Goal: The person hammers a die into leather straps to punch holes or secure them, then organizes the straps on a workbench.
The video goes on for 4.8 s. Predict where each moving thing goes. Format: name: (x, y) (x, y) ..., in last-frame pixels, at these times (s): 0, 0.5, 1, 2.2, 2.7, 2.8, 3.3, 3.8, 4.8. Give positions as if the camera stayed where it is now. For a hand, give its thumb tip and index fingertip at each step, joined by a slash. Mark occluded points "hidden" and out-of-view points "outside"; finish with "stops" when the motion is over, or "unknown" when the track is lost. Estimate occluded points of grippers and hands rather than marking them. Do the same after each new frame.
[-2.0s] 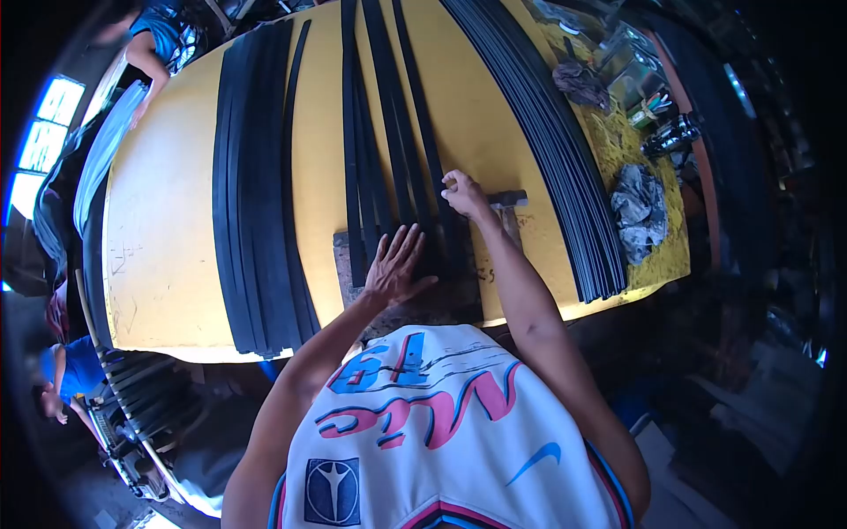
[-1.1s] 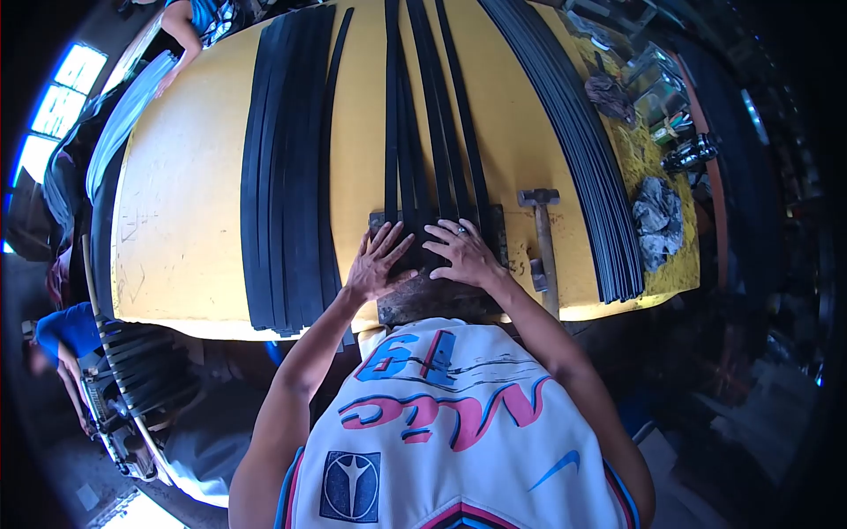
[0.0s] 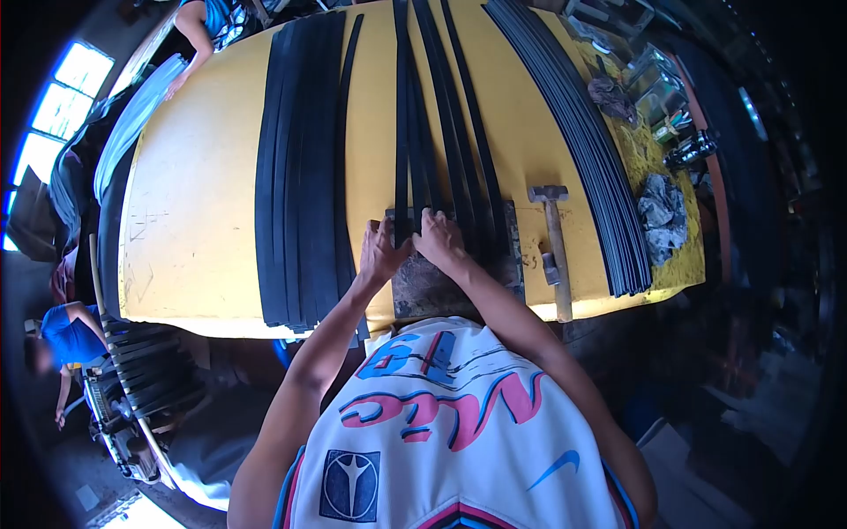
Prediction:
wooden-handled hammer: (555, 231) (555, 231) (555, 231) (556, 230) (568, 232) (581, 248) (463, 305) (447, 303) (446, 302)
small metal punch die: (551, 268) (551, 268) (549, 262) (493, 270) (408, 305) (390, 295) (393, 243) (398, 248) (401, 254)
left hand: (409, 242)/(392, 220) (409, 251)/(390, 232) (396, 281)/(380, 251) (490, 259)/(496, 266) (401, 293)/(408, 291) (384, 287)/(387, 286) (402, 254)/(400, 250) (406, 259)/(405, 254) (406, 270)/(408, 260)
right hand: (414, 235)/(428, 219) (414, 244)/(427, 227) (550, 241)/(554, 240) (550, 266)/(568, 240) (568, 259)/(573, 269) (574, 282)/(578, 292) (453, 336)/(466, 348) (438, 332)/(455, 348) (439, 337)/(455, 335)

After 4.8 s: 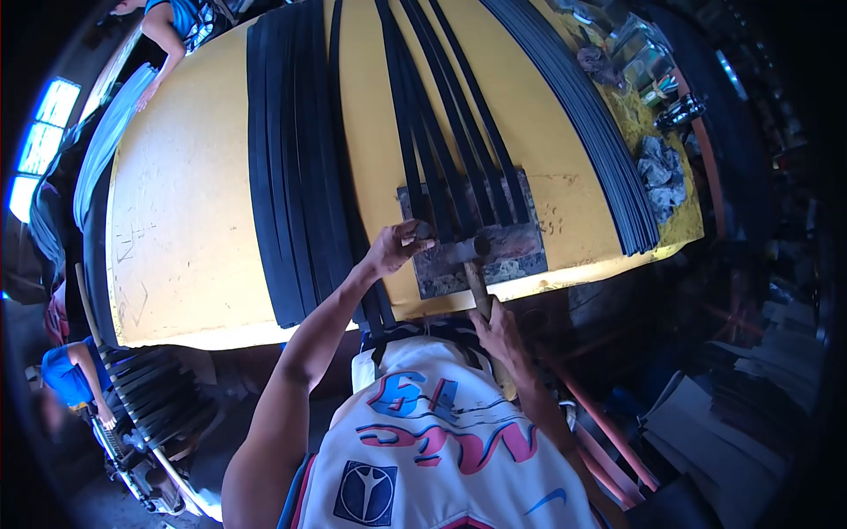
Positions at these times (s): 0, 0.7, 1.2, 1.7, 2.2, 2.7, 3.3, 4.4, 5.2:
wooden-handled hammer: (474, 276) (452, 282) (499, 276) (500, 278) (499, 277) (498, 275) (487, 277) (519, 266) (519, 266)
small metal punch die: (423, 231) (413, 254) (448, 221) (446, 222) (445, 222) (447, 229) (443, 237) (471, 213) (471, 215)
left hand: (433, 247)/(433, 237) (426, 259)/(429, 238) (458, 232)/(455, 222) (459, 232)/(456, 226) (458, 233)/(455, 226) (455, 241)/(454, 230) (462, 266)/(458, 244) (484, 222)/(478, 217) (482, 225)/(477, 218)
right hand: (473, 313)/(486, 309) (451, 314)/(467, 318) (497, 305)/(510, 310) (499, 307)/(512, 309) (495, 314)/(511, 308) (498, 307)/(509, 312) (487, 314)/(499, 312) (511, 307)/(529, 300) (514, 300)/(531, 299)

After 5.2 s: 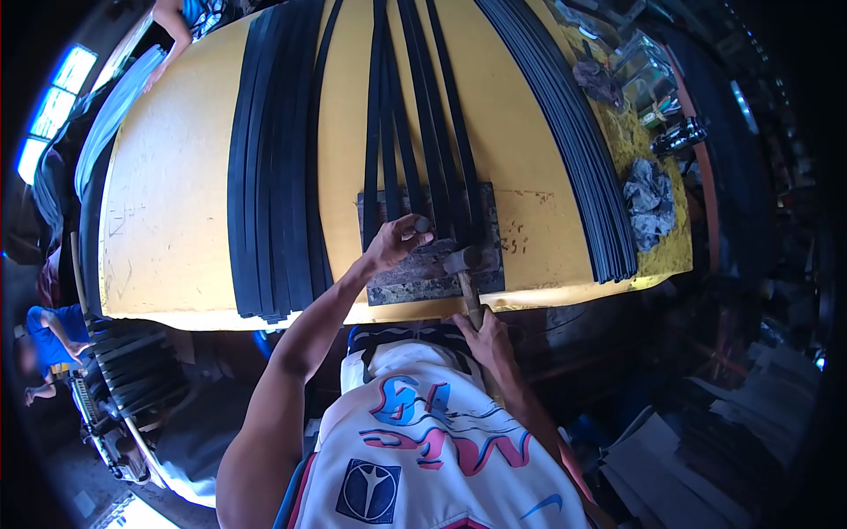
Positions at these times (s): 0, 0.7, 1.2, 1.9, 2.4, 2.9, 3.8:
wooden-handled hammer: (467, 283) (446, 277) (476, 283) (478, 285) (483, 272) (471, 268) (501, 280)
small metal punch die: (422, 226) (418, 244) (443, 215) (445, 218) (447, 228) (443, 233) (463, 220)
left hand: (431, 238)/(429, 230) (422, 248)/(429, 231) (454, 224)/(448, 216) (453, 228)/(450, 220) (451, 240)/(450, 225) (448, 247)/(453, 225) (472, 232)/(469, 223)
right hand: (456, 318)/(479, 318) (447, 321)/(464, 321) (473, 313)/(486, 322) (475, 315)/(488, 321) (479, 304)/(492, 310) (466, 299)/(483, 303) (498, 309)/(507, 319)

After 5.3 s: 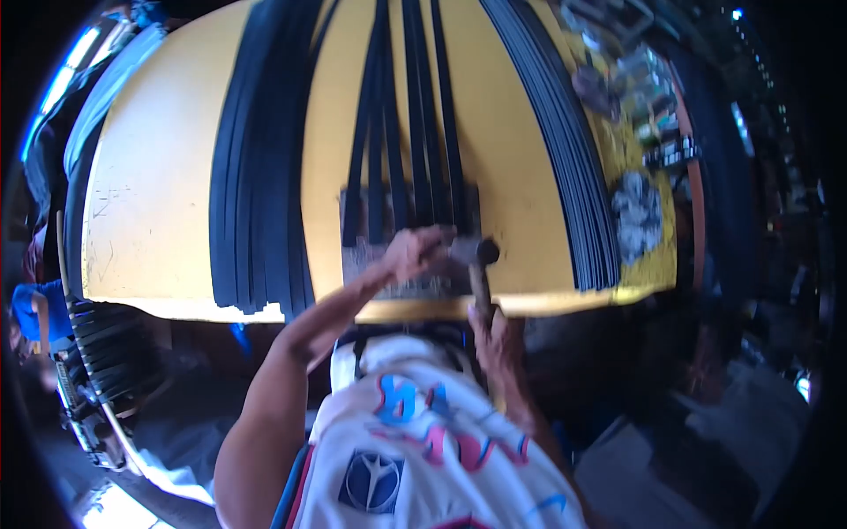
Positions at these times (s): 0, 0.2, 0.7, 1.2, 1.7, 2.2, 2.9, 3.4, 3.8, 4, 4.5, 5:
wooden-handled hammer: (479, 278) (494, 287) (481, 290) (481, 290) (571, 267) (504, 282) (511, 246) (513, 257) stops
small metal punch die: (445, 239) (460, 235) (466, 219) (466, 220) (468, 235) (470, 240) (316, 257) (317, 256) (315, 270) (315, 270) (315, 270) hidden
bunch of black leather straps: (404, 119) (404, 119) (404, 119) (404, 119) (404, 119) (404, 119) (404, 119) (406, 107) (402, 103) (402, 102) (403, 97) (400, 94)
left hand: (445, 254)/(452, 231) (464, 251)/(461, 239) (474, 232)/(470, 222) (473, 231)/(470, 220) (469, 248)/(477, 228) (474, 251)/(475, 229) (331, 253)/(320, 254) (322, 257)/(309, 253) (331, 201)/(319, 192) (359, 174)/(346, 173) (384, 159)/(375, 162) (383, 149)/(399, 159)
right hand: (471, 309)/(485, 318) (488, 315)/(489, 332) (480, 322)/(486, 327) (480, 322)/(487, 325) (547, 308)/(542, 310) (496, 314)/(500, 325) (510, 272)/(532, 255) (447, 183)/(463, 171) (433, 181)/(451, 171) (431, 175)/(451, 170) (412, 173)/(436, 170) (410, 160)/(431, 159)

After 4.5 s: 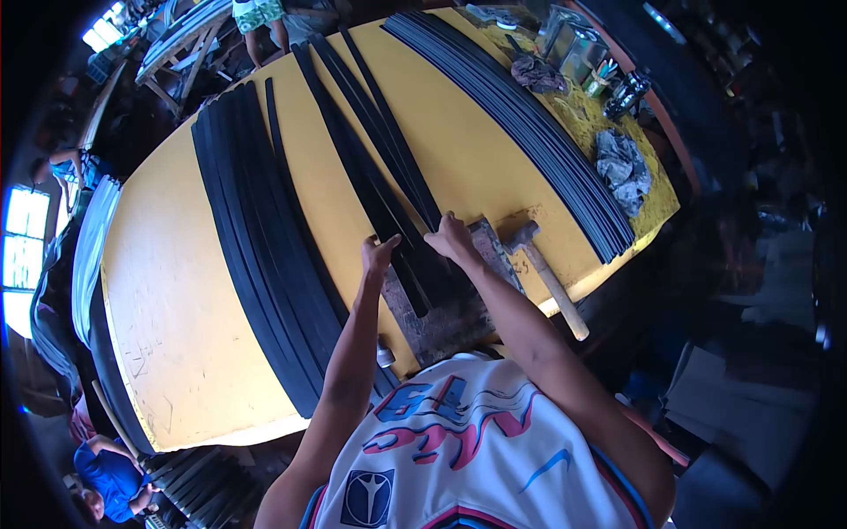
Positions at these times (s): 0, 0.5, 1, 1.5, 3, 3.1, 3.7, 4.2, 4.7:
bunch of black leather straps: (381, 165) (378, 164) (380, 156) (381, 155) (551, 184) (548, 173) (508, 160) (499, 148) (503, 150)
left hand: (396, 232)/(386, 236) (391, 224)/(408, 226) (388, 219)/(408, 216) (400, 201)/(423, 198) outside outside/(459, 8) (448, 89)/(426, 85) (458, 92)/(436, 85) (519, 152)/(494, 135)
right hand: (428, 235)/(446, 222) (422, 227)/(438, 215) (416, 208)/(425, 207) (428, 232)/(438, 203) (658, 326)/(651, 315) (655, 317)/(650, 304) (619, 321)/(618, 312) (604, 271)/(603, 264) (587, 236)/(594, 221)

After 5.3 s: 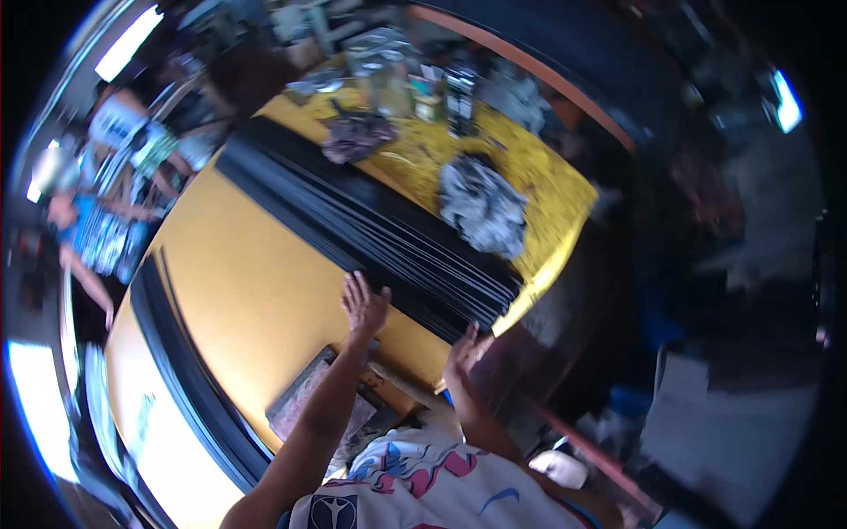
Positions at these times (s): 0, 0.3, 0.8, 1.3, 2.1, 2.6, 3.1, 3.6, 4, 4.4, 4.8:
bunch of black leather straps: (341, 254) (315, 242) stops
small bunch of black leather straps: (185, 329) (185, 329) (216, 415) (234, 415) (227, 415) (240, 401) (237, 408) (235, 404) (236, 402) (234, 401) (238, 396)
left hand: (387, 289)/(356, 272) (374, 293)/(355, 275) (248, 477)/(244, 471) (266, 510)/(268, 504) (279, 490)/(273, 485) (281, 478)/(285, 470) (272, 490)/(269, 482) (272, 488)/(269, 480) (270, 490)/(261, 483) (267, 478)/(256, 470) (271, 480)/(255, 474)
right hand: (477, 323)/(491, 327) (480, 328)/(480, 330) (312, 418)/(313, 407) (275, 473)/(260, 454) (249, 463)/(256, 466) (266, 458)/(275, 447) (257, 461)/(264, 456) (260, 465)/(265, 448) (262, 454)/(263, 448) (257, 461)/(263, 446) (253, 444)/(267, 440)

